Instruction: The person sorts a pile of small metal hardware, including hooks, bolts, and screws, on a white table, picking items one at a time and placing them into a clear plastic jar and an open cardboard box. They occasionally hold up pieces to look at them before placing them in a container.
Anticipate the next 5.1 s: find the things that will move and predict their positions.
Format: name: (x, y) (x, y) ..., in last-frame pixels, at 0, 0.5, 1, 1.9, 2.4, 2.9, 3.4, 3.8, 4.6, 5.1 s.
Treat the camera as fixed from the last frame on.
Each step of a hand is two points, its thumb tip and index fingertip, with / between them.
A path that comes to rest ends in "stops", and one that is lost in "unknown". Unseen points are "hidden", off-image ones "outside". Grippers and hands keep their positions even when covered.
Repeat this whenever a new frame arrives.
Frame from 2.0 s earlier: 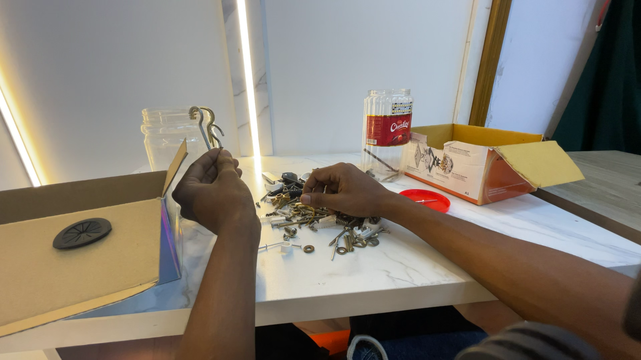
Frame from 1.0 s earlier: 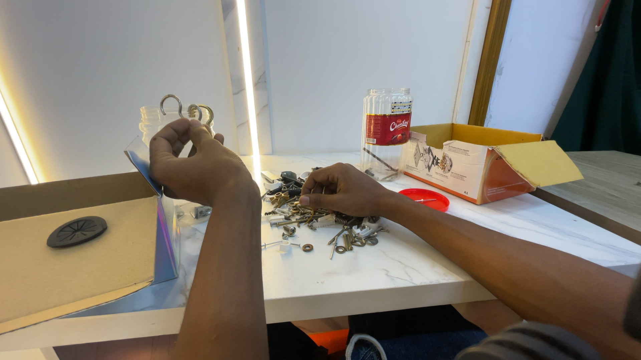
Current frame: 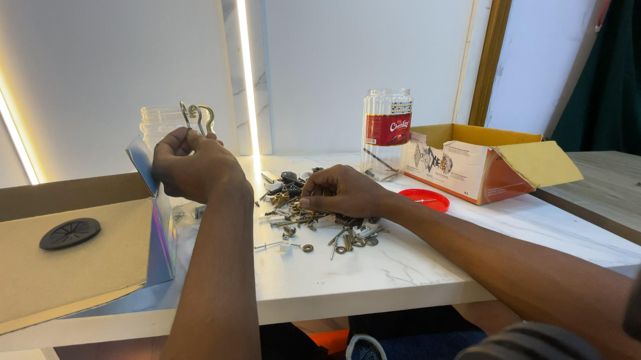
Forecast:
long silver nail: hidden hidden hidden (298, 192) (292, 185) (291, 186) (297, 182) (298, 181) (399, 80) hidden
left hand: (189, 135)/(187, 137) (203, 159)/(201, 157) (272, 202)/(268, 193) (296, 195)/(293, 195) (274, 186)/(273, 194) (273, 181)/(276, 193) (285, 190)/(283, 190) (285, 192)/(283, 193) (290, 198)/(289, 197) (290, 197)/(290, 197)
right hand: (303, 205)/(308, 207) (304, 194)/(307, 193) (307, 210)/(305, 199) (310, 192)/(306, 186) (314, 183)/(307, 180) (311, 180)/(303, 177) (309, 184)/(308, 177) (313, 179)/(311, 169) (368, 124)/(395, 85) (369, 131)/(395, 90)

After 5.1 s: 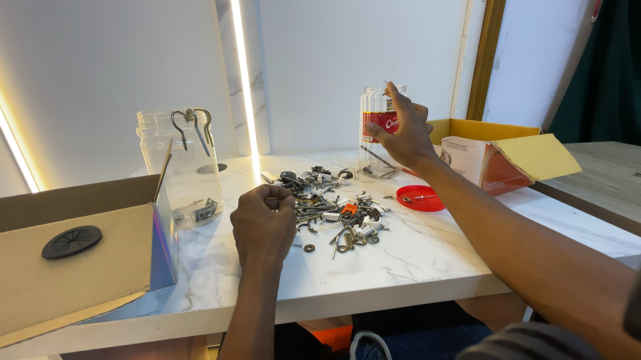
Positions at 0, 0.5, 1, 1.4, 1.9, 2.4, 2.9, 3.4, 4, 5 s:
left hand: (288, 199)/(288, 198) (291, 199)/(289, 198) (291, 201)/(290, 200) (296, 205)/(295, 205) (297, 212)/(297, 208) (297, 210)/(297, 209) (298, 212)/(298, 209) (299, 208)/(298, 206) (294, 198)/(290, 196) (300, 199)/(287, 182)
right hand: (366, 129)/(391, 87) (374, 116)/(397, 74) (374, 122)/(382, 92) (326, 196)/(316, 182) (318, 205)/(313, 198) (320, 203)/(317, 193) (313, 204)/(304, 196) (312, 199)/(310, 190) (301, 202)/(295, 191) (301, 208)/(294, 194)

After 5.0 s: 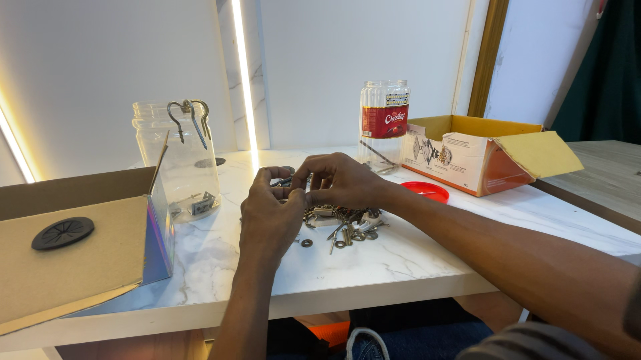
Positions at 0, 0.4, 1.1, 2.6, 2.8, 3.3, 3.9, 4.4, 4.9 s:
small metal screw: (307, 184) (308, 180) (406, 193) hidden hidden hidden hidden hidden hidden
red plastic lid: (425, 193) (425, 193) (421, 195) (404, 181) stops
long flat-headed nail: hidden hidden hidden hidden (310, 182) (300, 191) (296, 189) (297, 188) (298, 182)
left hand: (300, 193)/(286, 176) (302, 195)/(293, 187) (306, 197)/(304, 197) (308, 209)/(306, 201) (308, 206)/(303, 196) (303, 197)/(294, 190) (294, 194)/(290, 188) (285, 185)/(282, 189) (281, 184)/(276, 188)
right hand: (301, 202)/(294, 188) (315, 185)/(310, 176) (409, 189)/(404, 187) (314, 198)/(310, 193) (313, 188)/(309, 183) (310, 189)/(304, 186) (304, 194)/(299, 185) (306, 190)/(300, 186) (312, 177)/(307, 174)

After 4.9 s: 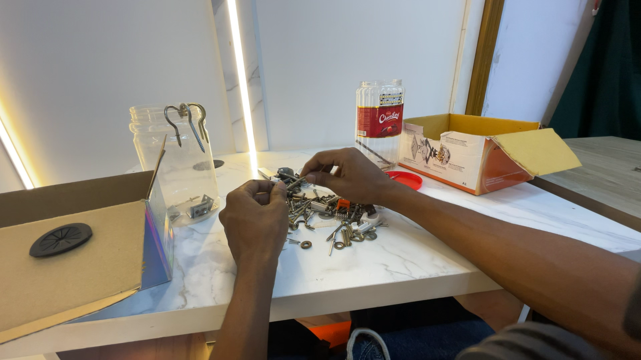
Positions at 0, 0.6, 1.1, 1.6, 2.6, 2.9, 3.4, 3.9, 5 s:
long flat-headed nail: (295, 183) (372, 62) (371, 75) (386, 86) hidden hidden hidden hidden hidden
thin steel nail: hidden hidden hidden hidden hidden (304, 201) (304, 192) (294, 190) (269, 170)
left hand: (279, 185)/(274, 190) (287, 193)/(281, 196) (291, 196)/(286, 199) (291, 195)/(286, 197) (295, 199)/(289, 201) (291, 199)/(287, 202) (290, 202)/(284, 197) (290, 197)/(277, 186) (275, 187)/(275, 190)
right hand: (310, 178)/(305, 175) (382, 76)/(382, 80) (379, 84)/(381, 87) (395, 74)/(397, 76) (306, 208)/(300, 188) (309, 209)/(305, 201) (311, 194)/(309, 189) (308, 177)/(308, 179) (314, 170)/(313, 172)

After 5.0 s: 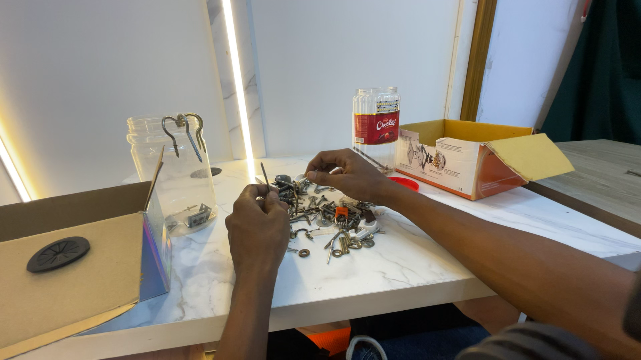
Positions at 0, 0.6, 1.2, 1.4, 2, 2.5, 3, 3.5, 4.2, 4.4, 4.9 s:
thin steel nail: (265, 177) (299, 187) (301, 195) (294, 196) (389, 93) (385, 89) hidden hidden hidden hidden hidden
dark steel nail: hidden hidden hidden hidden hidden hidden hidden hidden hidden (309, 203) (300, 192)
left hand: (272, 194)/(272, 197) (293, 202)/(293, 201) (299, 200)/(295, 198) (293, 199)/(291, 191) (296, 208)/(299, 202) (297, 210)/(300, 204) (296, 210)/(299, 204) (298, 210)/(301, 204) (296, 211)/(301, 205) (298, 209)/(298, 202) (298, 197)/(287, 191)
right hand: (311, 176)/(309, 177) (309, 183)/(304, 178) (306, 192)/(304, 197) (306, 191)/(299, 189) (396, 97)/(396, 95) (392, 84)/(391, 82) (394, 96)/(392, 87) (321, 208)/(312, 186) (316, 211)/(310, 203) (315, 205)/(310, 197) (309, 189)/(303, 186)

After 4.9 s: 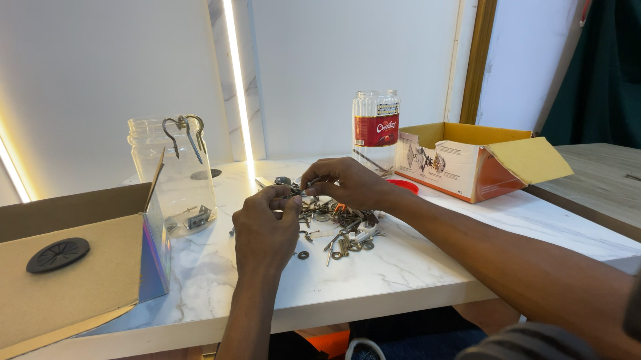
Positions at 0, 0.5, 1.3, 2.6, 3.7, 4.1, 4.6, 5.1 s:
dark steel nail: (299, 193) (304, 204) (306, 197) (296, 195) (300, 158) (368, 89) hidden hidden
left hand: (298, 198)/(287, 192) (299, 193)/(285, 192) (283, 202)/(284, 191) (289, 200)/(286, 203) (288, 193)/(280, 186) (293, 198)/(289, 198) (298, 200)/(295, 201) (296, 203)/(292, 202)
right hand: (308, 190)/(302, 187) (305, 211)/(299, 204) (306, 206)/(299, 195) (304, 191)/(303, 188) (312, 164)/(307, 158) (372, 98)/(372, 94) (384, 87)/(386, 91) (355, 115)/(354, 113)

